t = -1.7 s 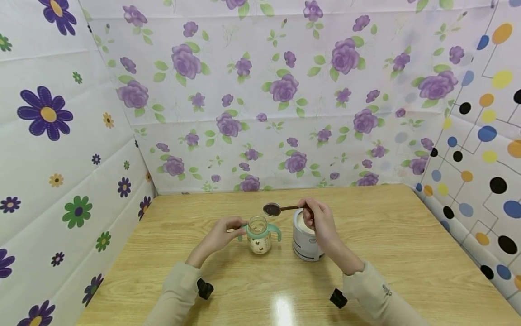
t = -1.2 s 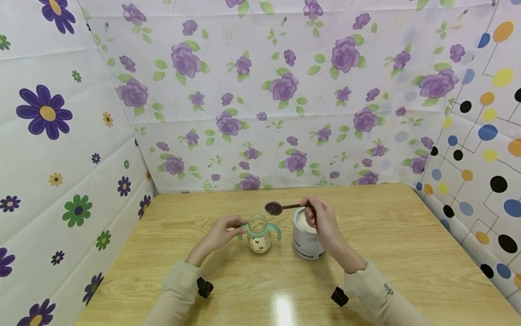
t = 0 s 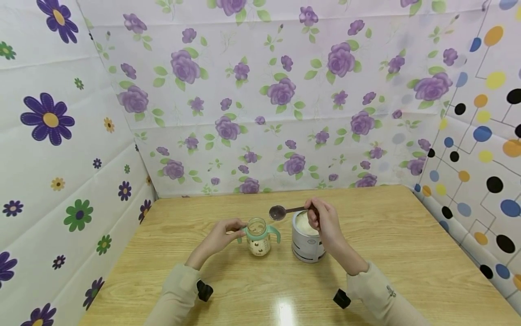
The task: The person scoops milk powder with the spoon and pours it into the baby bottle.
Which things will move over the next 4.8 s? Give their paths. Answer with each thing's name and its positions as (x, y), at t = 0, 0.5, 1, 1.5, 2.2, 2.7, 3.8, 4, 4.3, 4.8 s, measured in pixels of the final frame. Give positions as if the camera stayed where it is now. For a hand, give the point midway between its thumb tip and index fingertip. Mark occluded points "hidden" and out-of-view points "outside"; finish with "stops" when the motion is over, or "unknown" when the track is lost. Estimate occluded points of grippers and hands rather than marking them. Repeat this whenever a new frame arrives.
dark metal spoon: (293, 210) (294, 212) (295, 213) (297, 213) (304, 209) (309, 207) (318, 204) (319, 205) (322, 208) (323, 211)
right hand: (306, 202) (307, 203) (308, 204) (311, 204) (318, 202) (323, 200) (333, 197) (333, 197) (334, 198) (325, 202)

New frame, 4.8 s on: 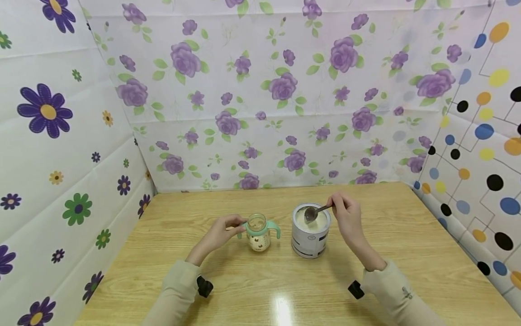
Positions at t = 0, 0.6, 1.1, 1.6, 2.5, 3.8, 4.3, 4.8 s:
dark metal spoon: (324, 207) (319, 213) (313, 215) (311, 216) (313, 216) (324, 210) stops
right hand: (326, 199) (314, 208) (308, 213) (308, 214) (319, 209) (340, 200) stops

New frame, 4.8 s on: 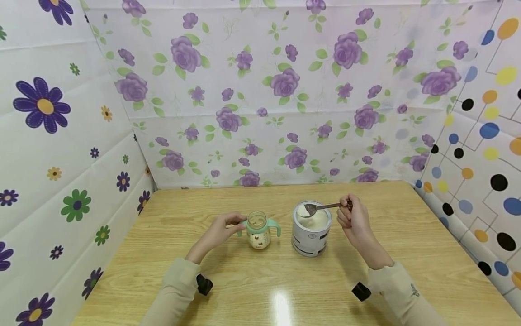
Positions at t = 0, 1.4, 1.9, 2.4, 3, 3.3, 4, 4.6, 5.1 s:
dark metal spoon: (325, 207) (320, 203) (319, 203) (316, 202) (314, 200) (313, 198) (312, 198) (309, 199) (307, 199)
right hand: (341, 198) (338, 196) (337, 196) (335, 196) (333, 194) (331, 193) (331, 193) (328, 193) (325, 193)

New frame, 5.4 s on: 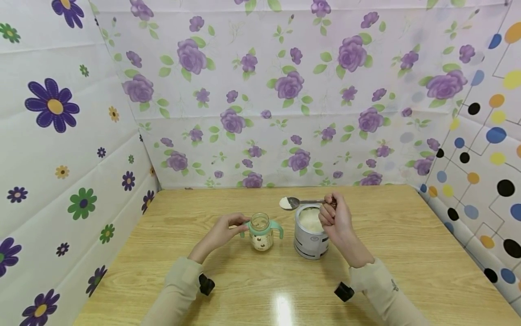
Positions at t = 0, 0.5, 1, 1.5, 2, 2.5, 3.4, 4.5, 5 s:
dark metal spoon: (308, 202) (304, 203) (301, 204) (299, 205) (297, 206) (294, 207) (289, 208) (281, 211) (277, 214)
right hand: (326, 195) (322, 197) (320, 197) (318, 198) (315, 198) (312, 198) (306, 199) (293, 202) (285, 205)

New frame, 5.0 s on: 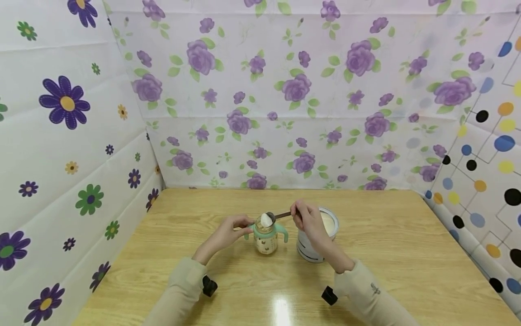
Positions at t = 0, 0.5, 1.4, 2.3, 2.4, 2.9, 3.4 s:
dark metal spoon: (282, 216) (278, 222) (277, 226) (286, 217) (286, 217) (290, 214) (301, 211)
right hand: (291, 207) (276, 224) (274, 228) (291, 216) (293, 214) (297, 211) (313, 203)

